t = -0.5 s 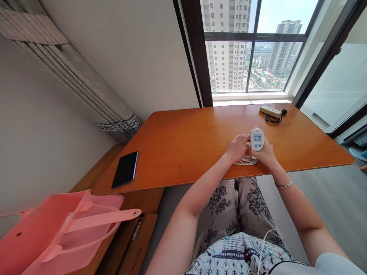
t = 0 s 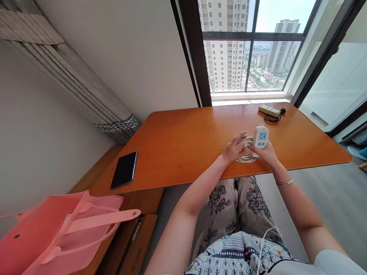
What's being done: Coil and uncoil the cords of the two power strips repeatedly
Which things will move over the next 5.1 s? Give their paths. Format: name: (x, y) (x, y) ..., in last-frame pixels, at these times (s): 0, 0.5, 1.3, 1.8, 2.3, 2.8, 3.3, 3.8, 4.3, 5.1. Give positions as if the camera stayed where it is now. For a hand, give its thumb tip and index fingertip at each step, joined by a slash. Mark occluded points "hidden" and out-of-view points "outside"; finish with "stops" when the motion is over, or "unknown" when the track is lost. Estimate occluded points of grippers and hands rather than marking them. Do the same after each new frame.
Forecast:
white power strip with white cord: (261, 138) (261, 139) (262, 139) (261, 139) (262, 140) (258, 142) (266, 139) (258, 142) (254, 143) (254, 143)
left hand: (244, 147)/(243, 149) (244, 146)/(249, 143) (248, 146)/(250, 144) (250, 151)/(249, 146) (248, 150)/(244, 146) (244, 139)/(242, 141) (245, 147)/(238, 139) (243, 145)/(240, 140) (244, 144)/(244, 140) (249, 161)/(246, 155)
right hand: (249, 147)/(255, 141) (249, 145)/(257, 139) (251, 145)/(254, 141) (252, 144)/(254, 140) (254, 144)/(255, 139) (249, 148)/(251, 143) (256, 141)/(259, 141) (249, 146)/(251, 142) (244, 151)/(246, 147) (247, 147)/(257, 145)

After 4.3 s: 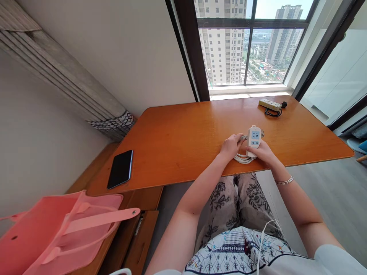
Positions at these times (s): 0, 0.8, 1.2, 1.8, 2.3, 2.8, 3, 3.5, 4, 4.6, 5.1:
white power strip with white cord: (254, 139) (255, 139) (254, 139) (257, 139) (263, 141) (284, 133) (309, 136) (312, 137) stops
left hand: (244, 140)/(244, 136) (249, 157)/(246, 152) (248, 162)/(248, 161) (239, 145)/(233, 142) (239, 145)/(237, 139) (229, 138)/(230, 138) (231, 140)/(233, 140) (232, 144)/(235, 144) (227, 139)/(230, 138) stops
right hand: (244, 147)/(246, 143) (246, 143)/(257, 141) (246, 143)/(259, 133) (237, 160)/(239, 155) (238, 158)/(237, 150) (266, 145)/(263, 141) (283, 140)/(282, 136) (269, 143)/(271, 134) (239, 132)/(237, 130) (240, 132)/(239, 138) (238, 137)/(238, 138)

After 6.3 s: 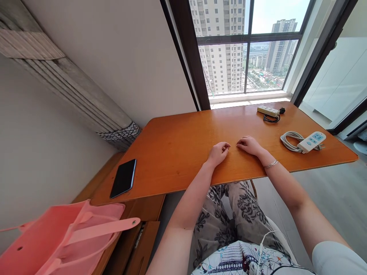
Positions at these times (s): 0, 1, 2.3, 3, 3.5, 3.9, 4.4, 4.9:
white power strip with white cord: (311, 141) (311, 141) (306, 138) (243, 132) (237, 130) (242, 129) (239, 134) (233, 138)
left hand: (228, 148)/(230, 148) (229, 150)/(232, 150) (229, 150)/(232, 150) (228, 144)/(228, 140) (221, 140)/(221, 138) (220, 138)/(220, 134) (221, 141)/(224, 137) (226, 143)/(226, 139)
right hand: (237, 145)/(237, 146) (251, 142)/(249, 140) (291, 145)/(315, 137) (245, 146)/(245, 128) (234, 143)/(241, 123) (235, 139)/(240, 127) (237, 145)/(234, 136) (234, 150)/(230, 141)

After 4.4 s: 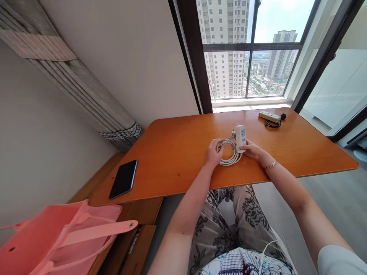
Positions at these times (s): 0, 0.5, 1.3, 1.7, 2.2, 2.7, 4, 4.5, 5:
white power strip with white cord: (240, 138) (235, 142) (232, 146) (238, 138) (241, 136) (246, 133) (289, 130) (341, 132) (316, 136)
left hand: (223, 145)/(225, 140) (227, 147)/(227, 143) (225, 147)/(223, 138) (229, 147)/(229, 141) (228, 147)/(224, 139) (231, 149)/(223, 142) (203, 135)/(198, 122) (187, 138)/(190, 135) (246, 168)/(250, 160)
right hand: (238, 149)/(236, 140) (235, 154)/(231, 145) (235, 158)/(228, 149) (236, 147)/(235, 142) (237, 147)/(238, 141) (241, 141)/(243, 135) (282, 131)/(284, 131) (326, 131)/(331, 131) (307, 132)/(311, 133)

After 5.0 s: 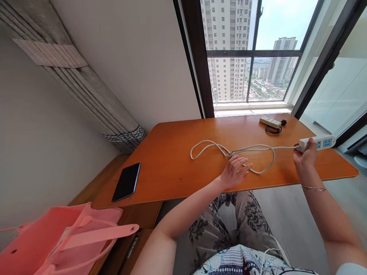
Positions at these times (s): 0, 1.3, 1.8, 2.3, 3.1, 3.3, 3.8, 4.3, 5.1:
white power strip with white cord: (317, 144) (350, 149) (327, 147) (327, 150) (300, 151) (307, 148) (317, 146) stops
yellowish power strip with black cord: (271, 122) (271, 122) (271, 122) (271, 122) (271, 122) (271, 122) (271, 122) (271, 122) (241, 137)
right hand: (308, 139)/(311, 140) (338, 145)/(345, 151) (316, 146)/(335, 145) (299, 145)/(304, 142) (268, 157)/(267, 158) (274, 151)/(274, 152) (282, 147)/(284, 149) (269, 137)/(272, 130) (238, 144)/(235, 141)

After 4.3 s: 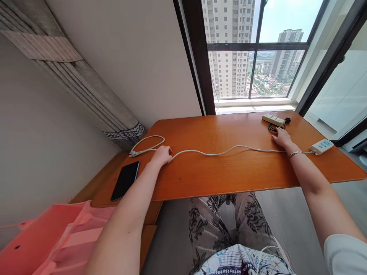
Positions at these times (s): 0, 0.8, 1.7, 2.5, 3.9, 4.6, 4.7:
yellowish power strip with black cord: (274, 121) (243, 136) (244, 132) (273, 144) (250, 159) stops
left hand: (172, 157)/(172, 155) (230, 141)/(230, 145) (233, 155)/(231, 151) (221, 152)/(221, 150) (226, 150)/(226, 147) (231, 153)/(230, 151) (232, 154)/(231, 151)
right hand: (272, 136)/(275, 128) (239, 143)/(236, 140) (241, 142)/(244, 132) (265, 149)/(270, 143) (253, 156)/(240, 157) stops

